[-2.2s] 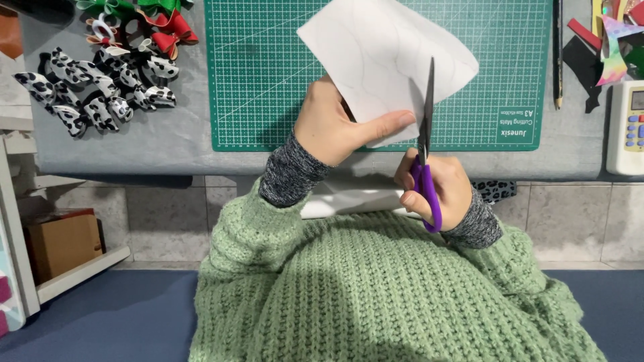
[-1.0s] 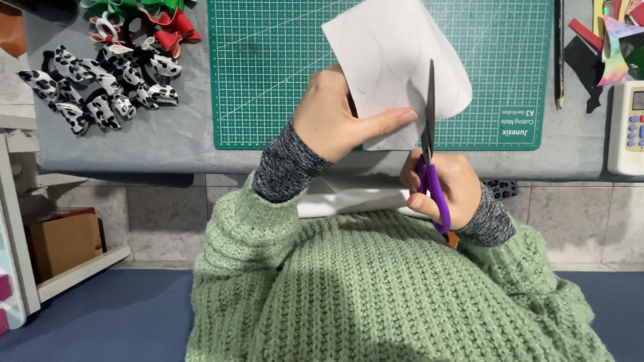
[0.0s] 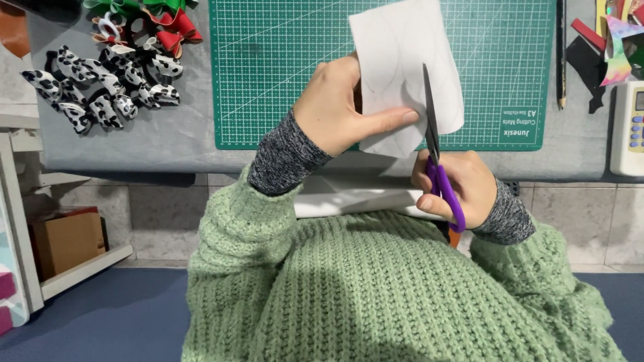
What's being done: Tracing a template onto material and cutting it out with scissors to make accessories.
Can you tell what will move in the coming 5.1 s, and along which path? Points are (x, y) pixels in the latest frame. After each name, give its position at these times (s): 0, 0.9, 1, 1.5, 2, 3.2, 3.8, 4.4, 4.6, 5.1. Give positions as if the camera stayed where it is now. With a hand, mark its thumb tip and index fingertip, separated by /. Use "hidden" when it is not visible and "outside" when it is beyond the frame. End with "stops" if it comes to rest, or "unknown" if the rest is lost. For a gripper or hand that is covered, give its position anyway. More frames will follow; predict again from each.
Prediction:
white sheet with traced outlines: (406, 74) (423, 90) (423, 91) (423, 91) (417, 89) (416, 96) (435, 93) stops
purple-handled scissors: (435, 156) (437, 151) (437, 151) (436, 152) (439, 152) (437, 144) (447, 140) (451, 139) (451, 138) (449, 134)
left hand: (411, 119)/(401, 78) (417, 130)/(411, 82) (417, 130)/(408, 83) (414, 131)/(403, 82) (419, 107)/(418, 36) (423, 115)/(413, 46) (431, 106)/(430, 95) (433, 106)/(433, 93) (432, 106)/(432, 95) (439, 103)/(434, 96)
right hand: (414, 205)/(433, 189) (425, 203)/(432, 182) (424, 204)/(433, 183) (422, 202)/(440, 186) (414, 196)/(418, 180) (406, 186)/(405, 167) (407, 188)/(408, 173) (420, 191)/(410, 165) (421, 190)/(409, 157) (422, 188)/(405, 166)

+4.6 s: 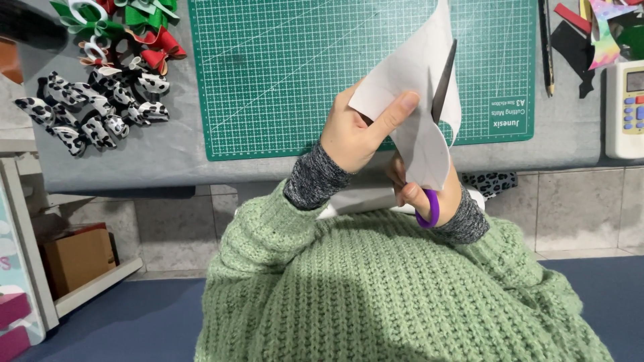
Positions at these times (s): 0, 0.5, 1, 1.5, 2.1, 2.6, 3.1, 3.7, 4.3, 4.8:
white sheet with traced outlines: (418, 92) (417, 89) (416, 93) (426, 97) (418, 107) (380, 83) (420, 85) (424, 86) (422, 98) (418, 101)
purple-handled scissors: (434, 135) (432, 131) (431, 135) (431, 137) (432, 141) (403, 165) (419, 127) (424, 128) (425, 133) (428, 138)
left hand: (410, 106)/(411, 94) (416, 102)/(413, 95) (413, 102)/(413, 99) (414, 100)/(416, 96) (414, 103)/(414, 101) (386, 68)/(383, 60) (410, 91)/(409, 82) (413, 95)/(411, 85) (413, 105)/(411, 97) (411, 109)/(407, 109)
right hand: (407, 189)/(396, 157) (408, 187)/(394, 165) (405, 188)/(404, 140) (406, 191)/(406, 132) (410, 190)/(413, 118) (404, 209)/(391, 198) (408, 181)/(399, 166) (408, 182)/(411, 173) (412, 185)/(412, 169) (416, 190)/(424, 180)

